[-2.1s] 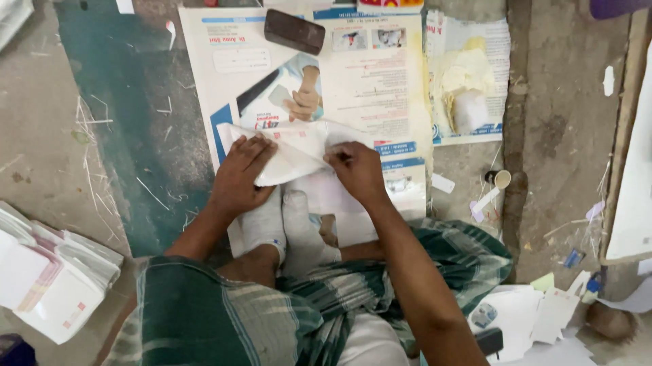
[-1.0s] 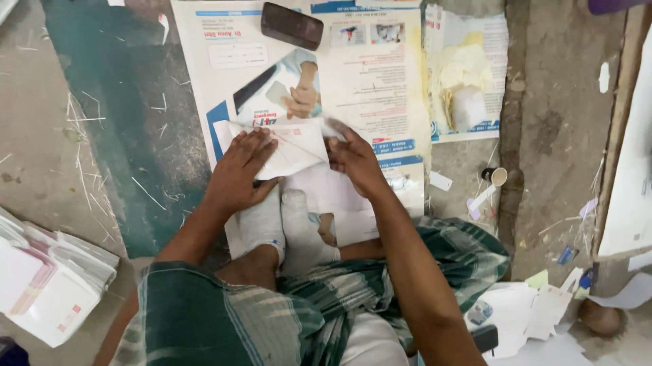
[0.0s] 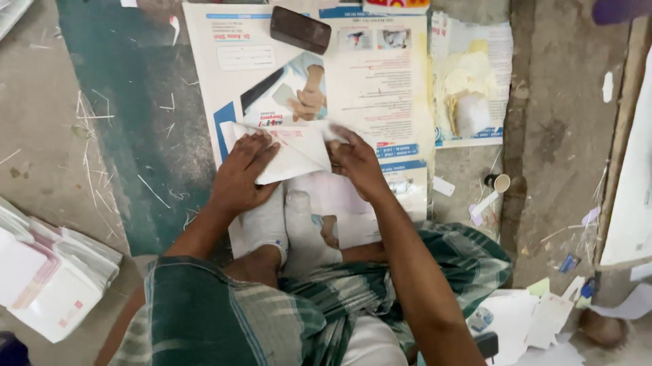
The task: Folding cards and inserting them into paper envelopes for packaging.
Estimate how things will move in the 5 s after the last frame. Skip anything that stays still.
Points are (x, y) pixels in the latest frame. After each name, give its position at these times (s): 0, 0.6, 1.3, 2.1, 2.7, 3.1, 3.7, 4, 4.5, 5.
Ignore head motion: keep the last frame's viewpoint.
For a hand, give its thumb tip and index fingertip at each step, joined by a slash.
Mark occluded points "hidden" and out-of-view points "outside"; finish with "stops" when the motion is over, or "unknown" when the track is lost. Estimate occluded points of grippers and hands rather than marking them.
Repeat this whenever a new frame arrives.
stack of white envelopes with colourful printed band: (295, 151) (291, 149) (290, 150) (282, 142) (285, 143) (282, 146) (292, 136) (291, 133) (290, 136) (275, 143)
left hand: (279, 175)/(276, 142) (275, 176)/(272, 141) (276, 170)/(273, 143) (266, 168)/(259, 133) (268, 171)/(265, 138) (266, 172)/(258, 138) (283, 160)/(280, 137) (278, 159)/(270, 127) (269, 155)/(263, 125) (265, 180)/(256, 145)
right hand: (325, 150)/(325, 133) (326, 147)/(328, 126) (323, 142)/(325, 117) (313, 144)/(310, 132) (316, 142)/(322, 131) (311, 144)/(310, 125) (308, 133)/(313, 124) (313, 134)/(314, 124) (315, 134)/(313, 118) (308, 151)/(308, 140)

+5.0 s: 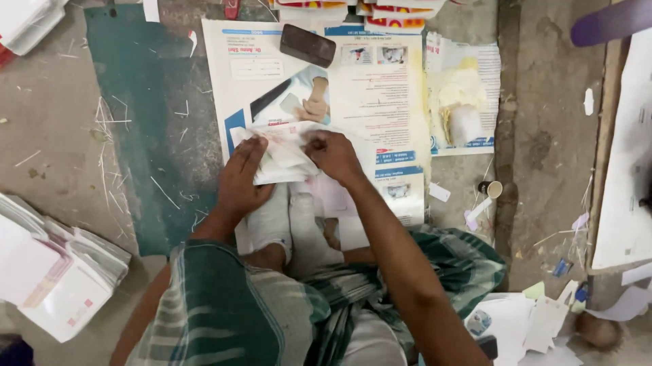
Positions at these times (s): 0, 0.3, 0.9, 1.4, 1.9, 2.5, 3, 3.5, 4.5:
stack of white envelopes with colourful printed band: (285, 151) (284, 133) (283, 123) (281, 128) (280, 125) (283, 145) (289, 145) stops
left hand: (275, 184)/(268, 152) (265, 161)/(263, 126) (262, 148)/(259, 116) (268, 150)/(255, 112) (266, 152)/(257, 117) (254, 157)/(258, 145) (253, 147)/(256, 135) (254, 155)/(256, 142) (252, 153)/(252, 141)
right hand: (315, 159)/(315, 150) (311, 126)/(308, 115) (311, 118)/(313, 102) (304, 125)/(307, 108) (300, 127)/(307, 106) (300, 148)/(305, 137) (303, 146)/(301, 128) (300, 147)/(304, 134) (295, 148)/(295, 133)

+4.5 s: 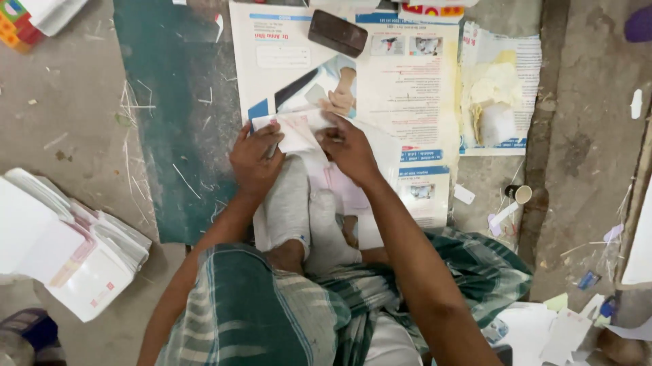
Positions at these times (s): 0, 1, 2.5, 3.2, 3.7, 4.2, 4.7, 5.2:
stack of white envelopes with colourful printed band: (316, 144) (329, 156) (365, 179) (337, 159) (357, 167) (338, 136) (317, 164) (330, 167)
left hand: (278, 150)/(280, 138) (314, 149)/(311, 115) (350, 171)/(362, 132) (345, 195)/(353, 174) (324, 185)/(332, 161) (311, 160)/(302, 126) (244, 160)/(271, 113) (256, 157)/(293, 127)
right hand: (322, 146)/(323, 131) (328, 154)/(331, 129) (384, 185)/(396, 188) (359, 175)/(369, 167) (379, 164)/(388, 145) (375, 159)/(383, 131) (393, 172)/(372, 133) (356, 174)/(396, 124)

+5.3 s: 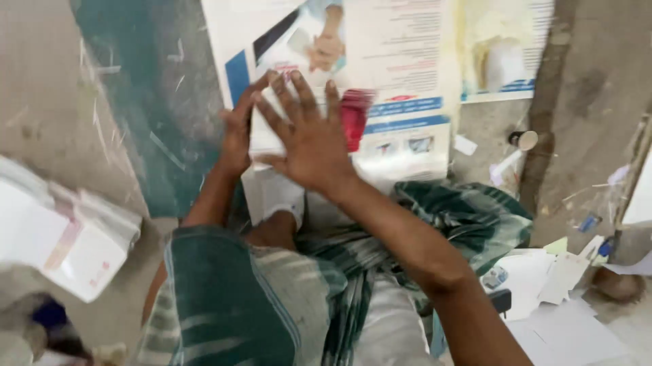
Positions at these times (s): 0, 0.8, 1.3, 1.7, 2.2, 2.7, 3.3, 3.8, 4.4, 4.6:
stack of white envelopes with colourful printed band: (306, 122) (314, 145) (309, 130) (287, 169) (314, 102) (316, 111) (314, 99) (326, 93) (313, 107) (301, 140)
left hand: (247, 140)/(284, 109) (235, 144)/(266, 92) (240, 125)/(280, 107) (259, 141)/(281, 141) (304, 116)/(312, 113) (300, 124)/(275, 103) (304, 110)/(294, 92) (299, 136)/(292, 94) (267, 139)/(298, 110) (275, 135)/(267, 81)
right hand: (268, 186)/(295, 121) (386, 143)/(367, 118) (287, 187)/(288, 129) (288, 184)/(305, 165) (364, 129)/(347, 102) (324, 118)/(348, 80) (348, 105)/(355, 91) (339, 124)/(355, 105) (369, 92)/(372, 97) (351, 123)/(354, 114)

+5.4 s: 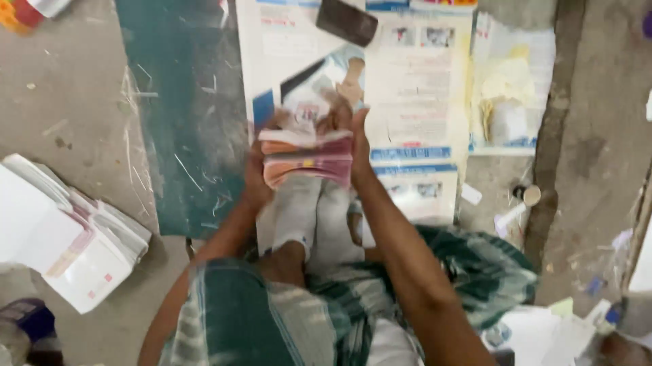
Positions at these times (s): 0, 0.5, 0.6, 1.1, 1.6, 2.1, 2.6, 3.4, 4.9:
stack of white envelopes with colourful printed band: (307, 159) (307, 155) (308, 148) (317, 158) (314, 151) (364, 195) (277, 159) (299, 145) (311, 163)
left hand: (247, 152)/(270, 131) (242, 145)/(280, 125) (242, 141)/(277, 123) (297, 158)/(294, 121) (298, 144)/(298, 137) (263, 196)/(273, 184) (261, 189)/(257, 188) (295, 190)/(250, 123) (295, 169)/(275, 121)
right hand: (373, 112)/(321, 105) (371, 114)/(331, 121) (371, 113)/(330, 121) (373, 171)/(366, 122) (340, 180)/(326, 172) (414, 142)/(413, 137) (306, 125)/(308, 104) (325, 173)/(337, 126) (323, 162)/(325, 139)

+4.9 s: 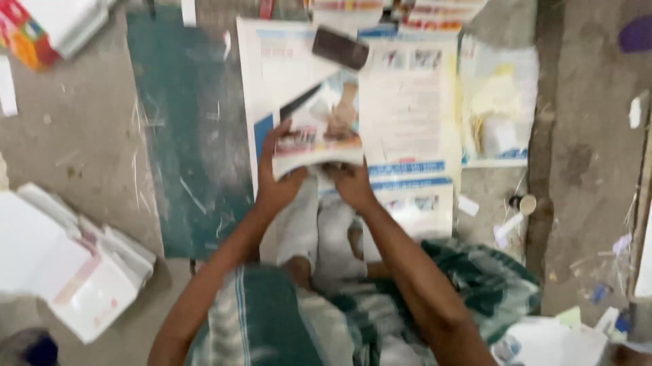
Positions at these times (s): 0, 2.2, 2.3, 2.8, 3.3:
bundle of unfolded white envelope blanks: (25, 244) (25, 244) (25, 244) (25, 244) (47, 218)
left hand: (302, 157)/(284, 109) (152, 189)/(92, 169) (34, 232)/outside outside (15, 230)/outside
right hand: (328, 155)/(329, 133) (395, 84)/(397, 75) (395, 123)/(396, 114) (419, 175)/(423, 162) (398, 190)/(402, 172)

